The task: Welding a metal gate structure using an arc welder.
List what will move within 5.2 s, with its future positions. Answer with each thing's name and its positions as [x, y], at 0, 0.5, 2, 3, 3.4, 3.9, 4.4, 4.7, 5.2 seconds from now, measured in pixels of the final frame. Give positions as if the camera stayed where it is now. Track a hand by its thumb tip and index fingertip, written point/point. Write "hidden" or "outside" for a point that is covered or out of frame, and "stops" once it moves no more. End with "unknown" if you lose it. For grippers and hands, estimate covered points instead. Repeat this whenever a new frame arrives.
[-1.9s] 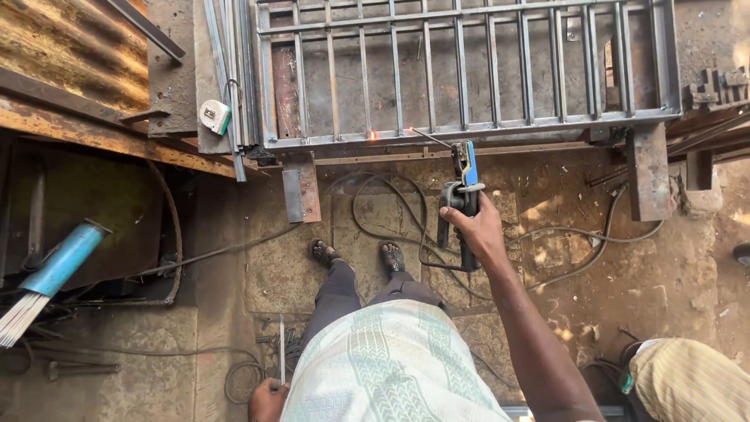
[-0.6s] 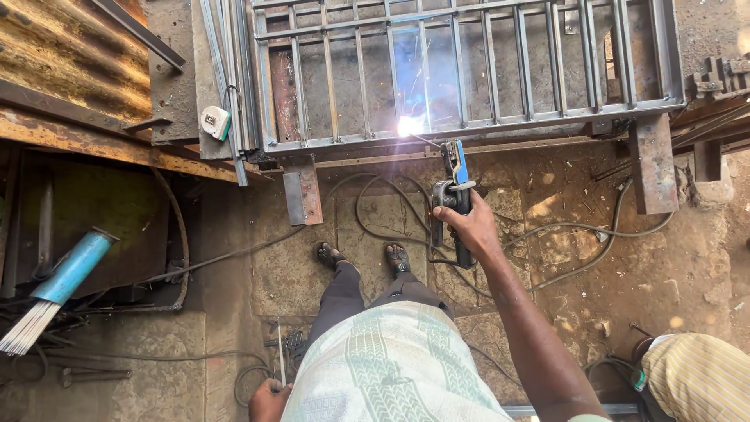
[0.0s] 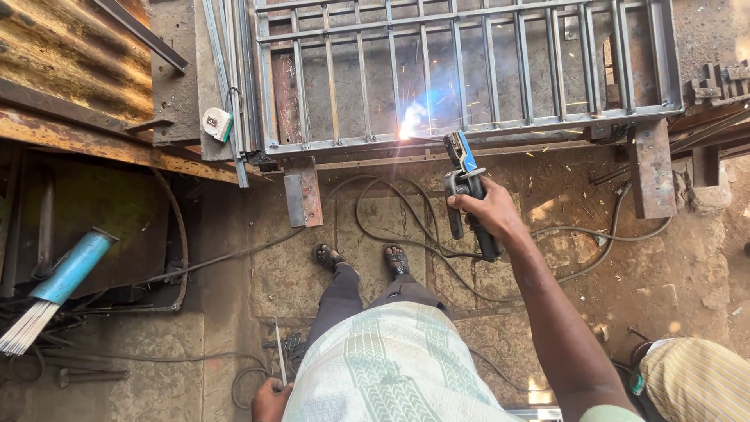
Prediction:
blue and black electrode holder: [470, 191] [478, 185] [497, 195] [500, 192] [503, 188] [504, 182] [511, 177] [510, 180] [519, 180]
bunch of thin welding rods: [281, 361] [282, 360] [280, 356] [293, 363] [292, 356] [289, 342] [289, 329] [299, 335] [337, 363]
left hand: [294, 384]/[283, 389] [296, 384]/[286, 389] [289, 374]/[284, 371] [300, 379]/[291, 379] [302, 373]/[293, 374] [294, 359]/[291, 356] [293, 331]/[285, 330] [307, 335]/[296, 336] [344, 369]/[339, 368]
right hand: [455, 203]/[463, 191] [466, 194]/[472, 187] [477, 202]/[487, 196] [482, 202]/[490, 193] [486, 198]/[494, 192] [493, 188]/[497, 184] [506, 178]/[507, 176] [500, 186]/[498, 178] [502, 194]/[510, 178]

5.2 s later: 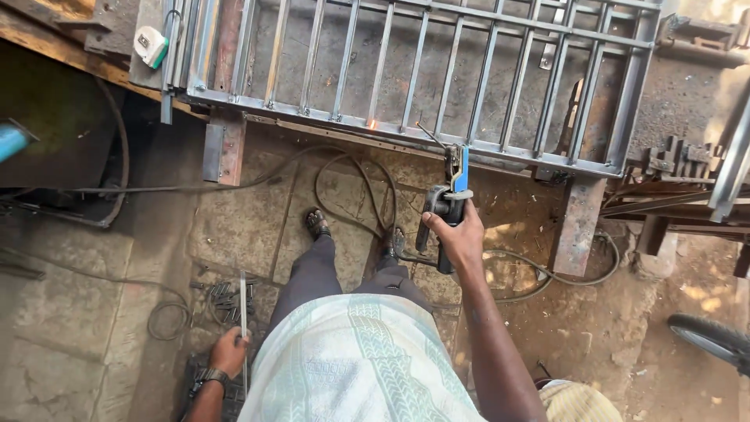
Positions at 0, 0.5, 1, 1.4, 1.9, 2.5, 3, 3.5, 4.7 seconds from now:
blue and black electrode holder: [451, 205] [442, 206] [446, 204] [449, 205] [447, 205] [452, 204] [459, 197] [465, 192] [485, 212]
bunch of thin welding rods: [244, 327] [250, 328] [250, 327] [250, 328] [250, 329] [251, 323] [257, 322] [260, 322] [261, 318]
left hand: [248, 334]/[245, 332] [259, 342]/[247, 345] [260, 343]/[248, 346] [260, 344]/[248, 347] [260, 345]/[247, 348] [260, 343]/[254, 344] [261, 341]/[257, 336] [266, 346]/[258, 343] [266, 342]/[265, 336]
right hand: [427, 215]/[445, 200] [417, 220]/[441, 201] [421, 217]/[445, 198] [424, 219]/[445, 199] [422, 217]/[443, 201] [432, 214]/[445, 200] [439, 211]/[452, 198] [452, 206]/[459, 194] [462, 220]/[481, 207]

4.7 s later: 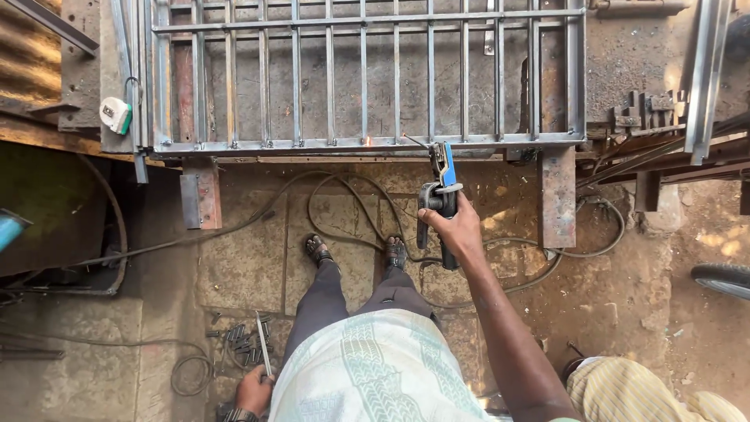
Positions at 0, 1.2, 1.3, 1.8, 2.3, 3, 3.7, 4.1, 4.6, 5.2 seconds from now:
blue and black electrode holder: [443, 200] [443, 202] [443, 202] [446, 195] [452, 192] [457, 188] [473, 201] stops
right hand: [422, 212]/[440, 197] [421, 216]/[437, 198] [421, 215]/[438, 198] [426, 213]/[443, 193] [438, 207]/[446, 193] [444, 204]/[451, 195] [450, 213]/[467, 198] [448, 210]/[465, 195] [450, 208]/[463, 199] [454, 208]/[464, 201]

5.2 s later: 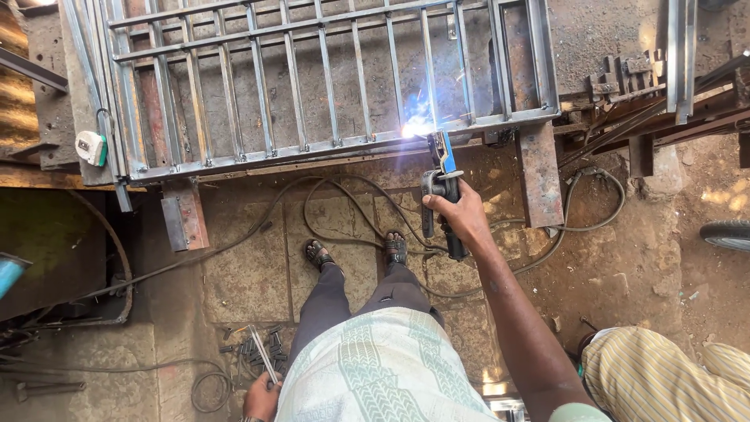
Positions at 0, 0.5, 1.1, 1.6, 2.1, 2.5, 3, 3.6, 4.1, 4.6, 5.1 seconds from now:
blue and black electrode holder: [446, 189] [451, 183] [456, 181] [464, 177] [482, 180] stops
bunch of thin welding rods: [266, 360] [265, 356] [267, 356] [267, 353] [272, 351] [273, 349] [271, 349] [271, 350] [271, 349] [266, 330] [273, 320]
left hand: [281, 382]/[278, 376] [281, 379]/[277, 373] [285, 380]/[282, 373] [286, 374]/[284, 367] [288, 375]/[287, 368] [288, 371]/[286, 365] [286, 370]/[284, 364] [284, 369]/[284, 363] [284, 369]/[285, 362] [281, 351]/[280, 344] [285, 335]/[283, 328]
right hand: [427, 200]/[438, 191] [437, 194]/[446, 185] [443, 189]/[450, 183] [452, 188]/[458, 180] [462, 187]/[476, 180] [462, 188]/[475, 177] [460, 191]/[476, 177] [462, 191]/[478, 175] [466, 192]/[478, 177] [474, 185]/[484, 175] [472, 184]/[480, 181]

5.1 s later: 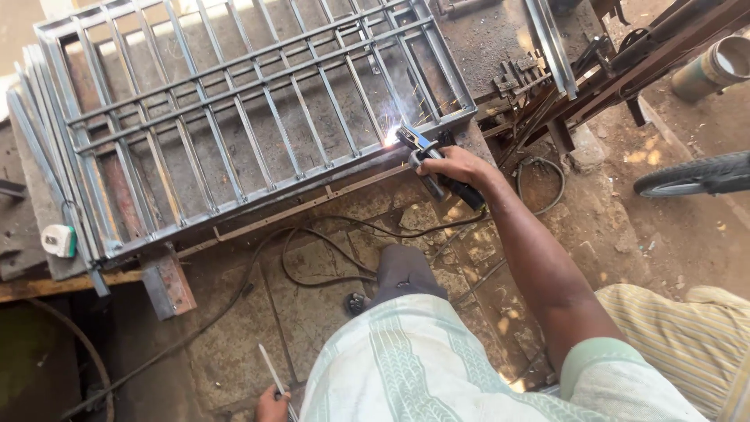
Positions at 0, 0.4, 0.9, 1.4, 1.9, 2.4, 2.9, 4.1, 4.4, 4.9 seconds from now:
blue and black electrode holder: [436, 165] [458, 150] [478, 138] [467, 144] [468, 143] [467, 142] [465, 140] [499, 125] stops
bunch of thin welding rods: [275, 377] [294, 379] [324, 362] [329, 377] [325, 365] [325, 366] [326, 364] [326, 359] stops
left hand: [291, 390]/[287, 384] [313, 388]/[307, 383] [336, 368]/[327, 367] [346, 390]/[339, 388] [344, 379]/[339, 376] [344, 380]/[339, 378] [346, 378]/[340, 378] [345, 375]/[340, 374] stops
right hand: [426, 172]/[433, 172] [450, 157]/[462, 149] [477, 140]/[476, 132] [467, 151]/[472, 136] [466, 151]/[469, 138] [465, 150]/[469, 134] [463, 150]/[467, 132] [496, 129]/[499, 121] [494, 136]/[500, 121] [496, 136]/[493, 128]

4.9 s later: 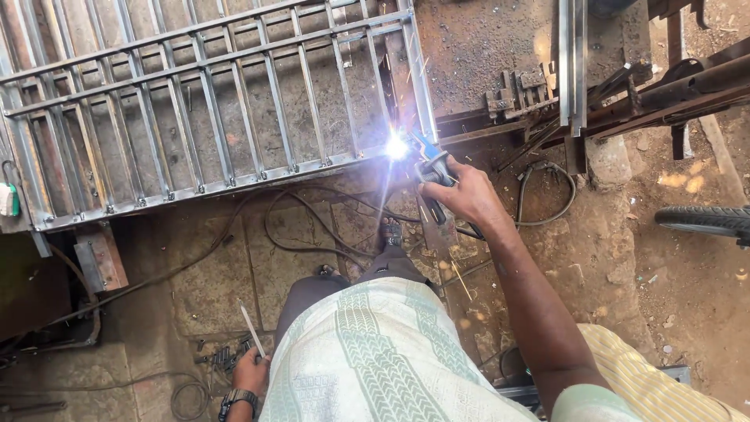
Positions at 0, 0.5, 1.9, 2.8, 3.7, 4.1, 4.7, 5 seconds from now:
blue and black electrode holder: [438, 176] [435, 174] [439, 168] [490, 272] [489, 234] [489, 231] [488, 251] [434, 253]
bunch of thin welding rods: [254, 338] [256, 338] [266, 323] [331, 258] [413, 179] [402, 190] [338, 197] [252, 200]
left hand: [268, 356]/[264, 354] [270, 358]/[267, 354] [276, 348]/[269, 337] [317, 278]/[322, 264] [380, 188]/[385, 180] [376, 194]/[380, 183] [346, 205]/[329, 195] [278, 206]/[250, 203]
right hand: [424, 190]/[439, 170] [422, 189]/[433, 174] [425, 185]/[438, 165] [486, 286]/[496, 259] [476, 263]/[492, 242] [474, 258]/[486, 241] [482, 280]/[491, 238] [428, 286]/[442, 236]

